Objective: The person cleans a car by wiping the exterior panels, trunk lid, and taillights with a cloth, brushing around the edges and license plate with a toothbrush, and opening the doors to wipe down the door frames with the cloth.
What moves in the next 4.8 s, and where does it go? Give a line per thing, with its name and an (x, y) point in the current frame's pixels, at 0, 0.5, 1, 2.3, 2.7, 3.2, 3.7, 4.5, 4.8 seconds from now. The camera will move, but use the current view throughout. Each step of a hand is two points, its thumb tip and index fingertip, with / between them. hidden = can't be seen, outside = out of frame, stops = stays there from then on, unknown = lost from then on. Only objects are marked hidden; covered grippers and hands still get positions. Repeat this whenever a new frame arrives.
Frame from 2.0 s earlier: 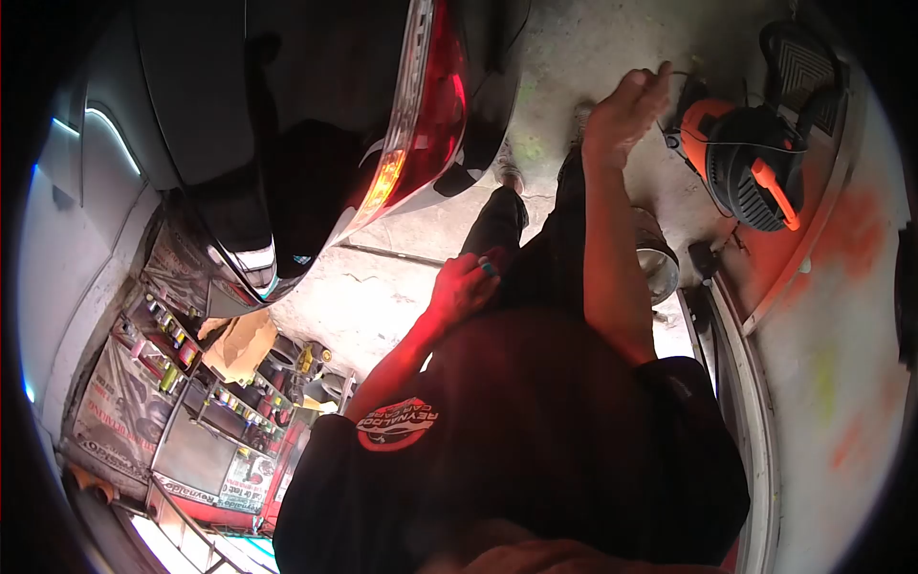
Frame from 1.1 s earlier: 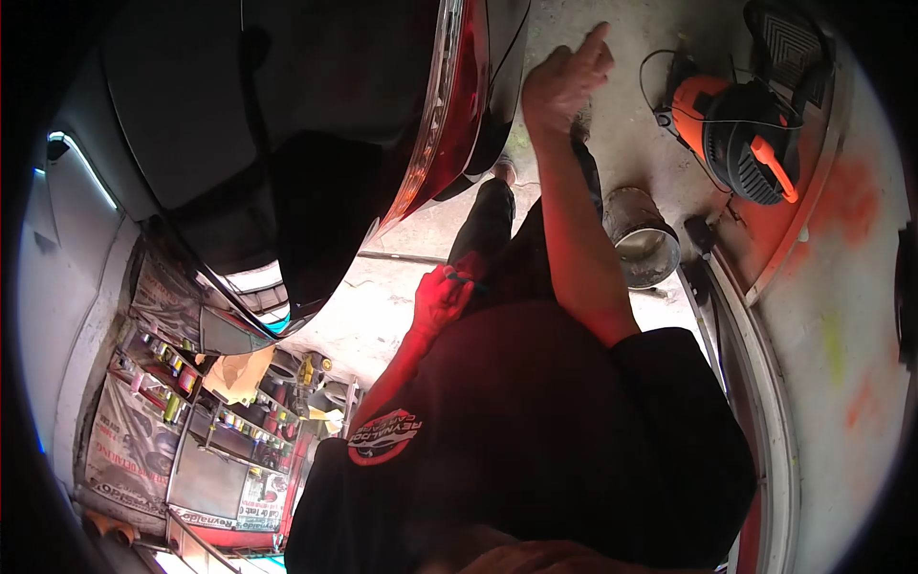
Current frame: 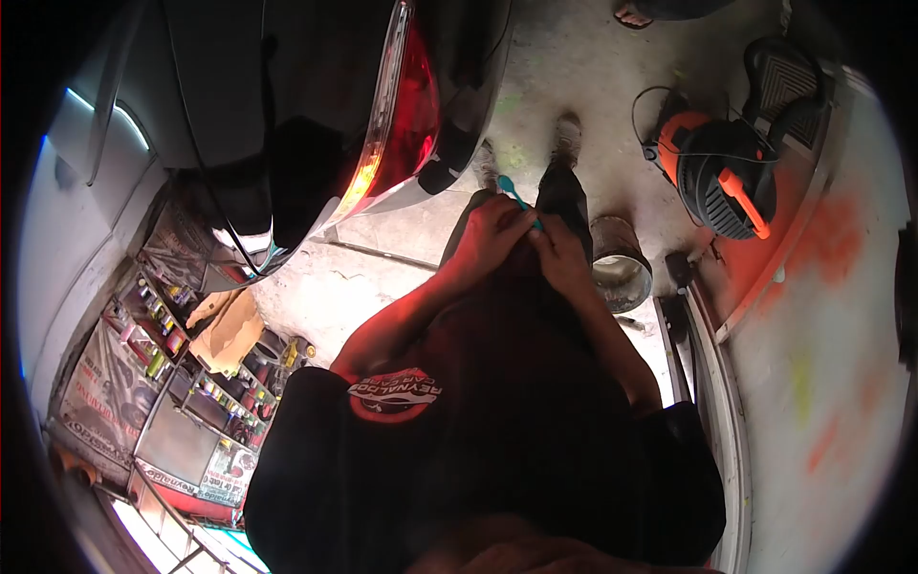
teal toothbrush: (521, 204) (609, 186) (635, 179) (666, 125) (641, 106) (608, 99) (632, 120) (331, 34) (249, 88)
maroon cloth: (511, 253) (473, 120) (490, 10) hidden (129, 67) (169, 96) (116, 155) (132, 217) (137, 255)
left hand: (526, 220)/(526, 213) (475, 179)/(483, 148) (493, 58)/(502, 18) unknown
right hand: (535, 229)/(531, 216) (598, 206)/(589, 203) (623, 198)/(609, 196) (660, 154)/(649, 153) (643, 139)/(630, 131) (612, 131)/(600, 127) (632, 154)/(622, 148) (376, 92)/(359, 43) (275, 134)/(267, 91)

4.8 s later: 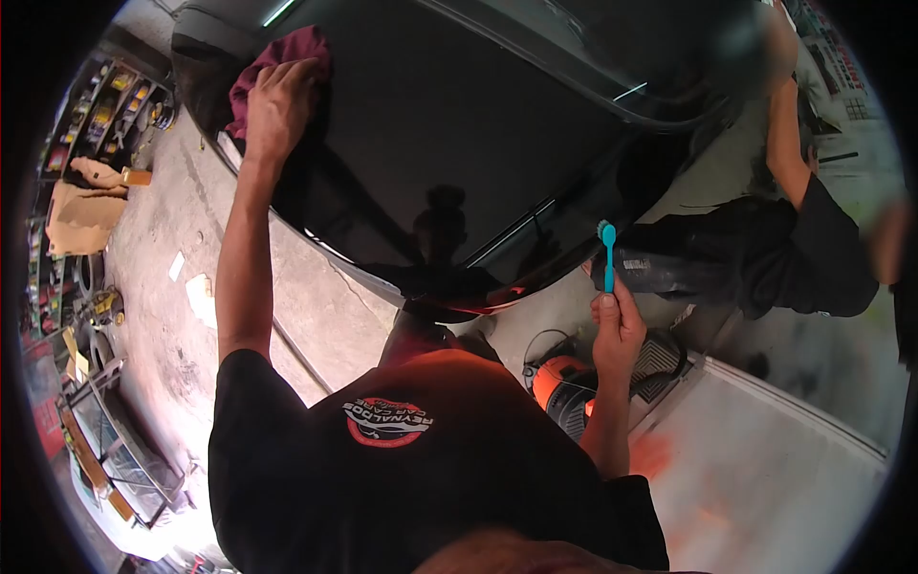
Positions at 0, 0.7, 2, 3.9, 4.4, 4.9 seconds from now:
teal toothbrush: (608, 263) (574, 316) (336, 407) (115, 204) (131, 124) (124, 186)
maroon cloth: (280, 80) (461, 275) (296, 446) (111, 225) (106, 155) (261, 64)
left hand: (308, 79)/(315, 61) (493, 306)/(501, 278) (278, 442)/(288, 433) unknown
right hand: (606, 297)/(607, 272) (568, 348)/(563, 327) (330, 433)/(319, 410) (110, 223)/(120, 219) (126, 137)/(137, 115) (126, 185)/(149, 161)

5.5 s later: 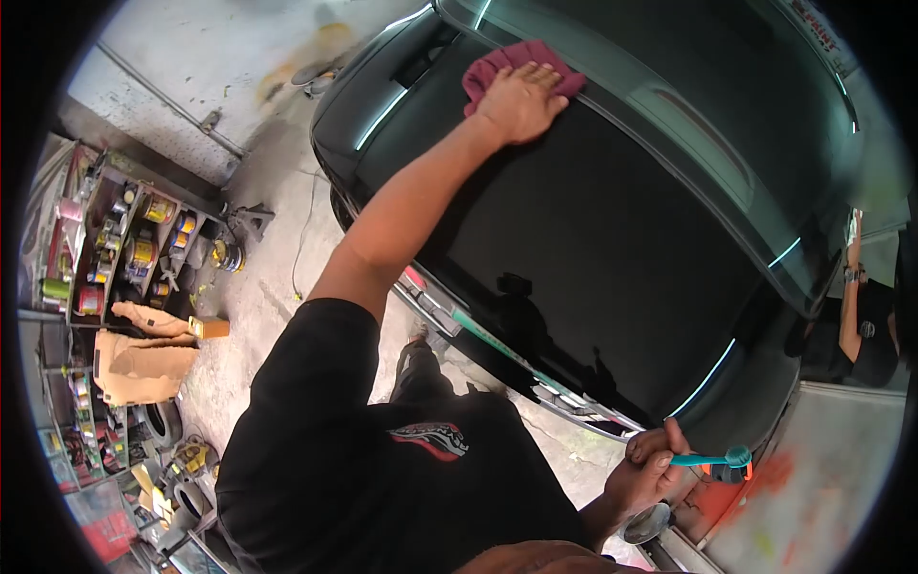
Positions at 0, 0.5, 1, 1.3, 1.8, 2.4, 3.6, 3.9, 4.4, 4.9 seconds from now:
teal toothbrush: (700, 459) (592, 354) (620, 352) (666, 404) (697, 181) (617, 116) (655, 152) (594, 105) (584, 95) (732, 327)
maroon cloth: (519, 77) (412, 25) (494, 60) (548, 80) (479, 46) (457, 54) (460, 47) (443, 53) (438, 57) (632, 138)
left hand: (563, 102)/(554, 73) (445, 10)/outside (526, 88)/(532, 66) (579, 112)/(587, 88) (509, 53)/(506, 38) (500, 56)/(506, 44) (495, 50)/(496, 31) (494, 49)/(504, 39) (493, 49)/(499, 39) (655, 185)/(671, 158)
right hand: (666, 458)/(668, 421) (536, 344)/(560, 307) (563, 348)/(578, 299) (634, 400)/(638, 360) (710, 212)/(710, 186) (648, 145)/(635, 122) (674, 184)/(667, 155) (622, 135)/(608, 110) (618, 123)/(599, 99) (726, 364)/(740, 340)

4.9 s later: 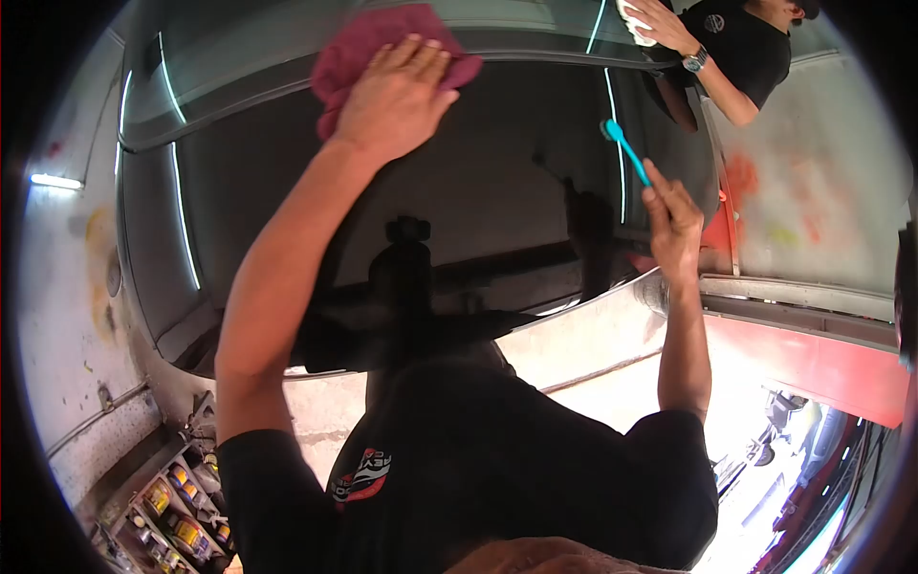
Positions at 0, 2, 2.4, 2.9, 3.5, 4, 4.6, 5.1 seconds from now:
teal toothbrush: (631, 155) (422, 474) (252, 471) (187, 468) (103, 376) (54, 293) hidden (106, 85)
maroon cloth: (387, 69) hidden (335, 500) (195, 455) (147, 408) (122, 378) (72, 177) (99, 96)
left hand: (449, 90)/(442, 50) (441, 508)/(441, 508) (317, 488)/(318, 488) (193, 457)/(193, 453) (207, 447)/(215, 452) (119, 374)/(120, 372) (66, 185)/(72, 178) (94, 99)/(103, 92)
right hand: (651, 190)/(649, 162) (437, 490)/(416, 472) (275, 481)/(258, 470) (194, 473)/(192, 466) (105, 381)/(107, 374) (54, 304)/(58, 298) unknown

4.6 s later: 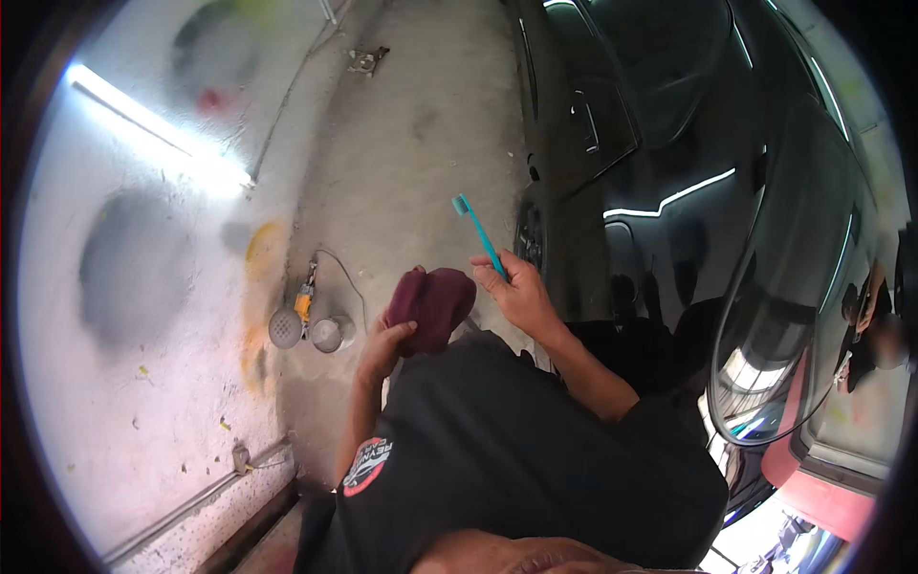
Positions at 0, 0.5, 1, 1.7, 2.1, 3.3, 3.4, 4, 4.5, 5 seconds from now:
teal toothbrush: (483, 238) (485, 138) (510, 59) (521, 10) (523, 6) (493, 5) (494, 7) (502, 1) outside outside
maroon cloth: (430, 307) (458, 141) (482, 53) (499, 11) (503, 6) (479, 1) (478, 3) (485, 1) outside outside
black front car door: (562, 29) (562, 29) (562, 29) (562, 29) (562, 29) outside outside outside outside outside
left hand: (414, 318)/(418, 301) (445, 138)/(457, 136) (487, 59)/(495, 51) outside outside outside outside outside outside outside
right hand: (477, 271)/(474, 263) (481, 155)/(482, 143) (491, 66)/(496, 63) (509, 10)/(515, 13) (507, 5)/(513, 9) (480, 2)/(482, 7) (480, 5)/(483, 10) (492, 1)/(497, 4) outside outside

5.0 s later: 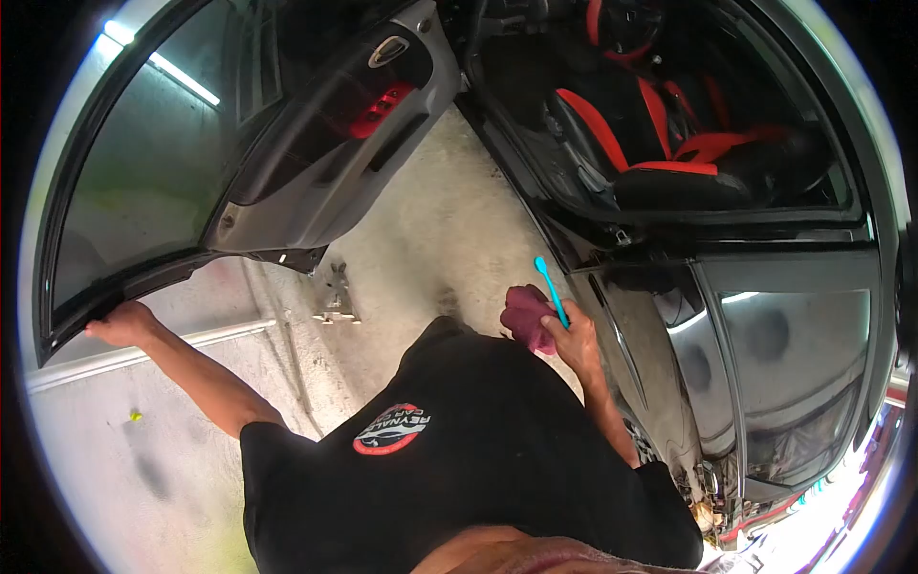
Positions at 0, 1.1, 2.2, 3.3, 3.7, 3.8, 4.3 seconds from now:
teal toothbrush: (554, 294) (505, 95) (505, 138) (438, 99) (433, 98) (431, 97) (425, 96)
maroon cloth: (529, 317) (488, 117) (427, 132) (320, 201) (343, 161) (347, 156) (355, 138)
black front car door: (275, 141) (301, 117) stops
left hand: (85, 325)/(81, 295) (367, 178)/(370, 182) (414, 148)/(418, 125) (306, 191)/(295, 193) (344, 159)/(328, 155) (349, 155)/(333, 151) (361, 140)/(347, 134)
right hand: (546, 320)/(552, 308) (500, 112)/(502, 113) (510, 144)/(513, 141) (440, 109)/(440, 101) (428, 97)/(430, 92) (422, 97)/(425, 97) (423, 104)/(426, 105)

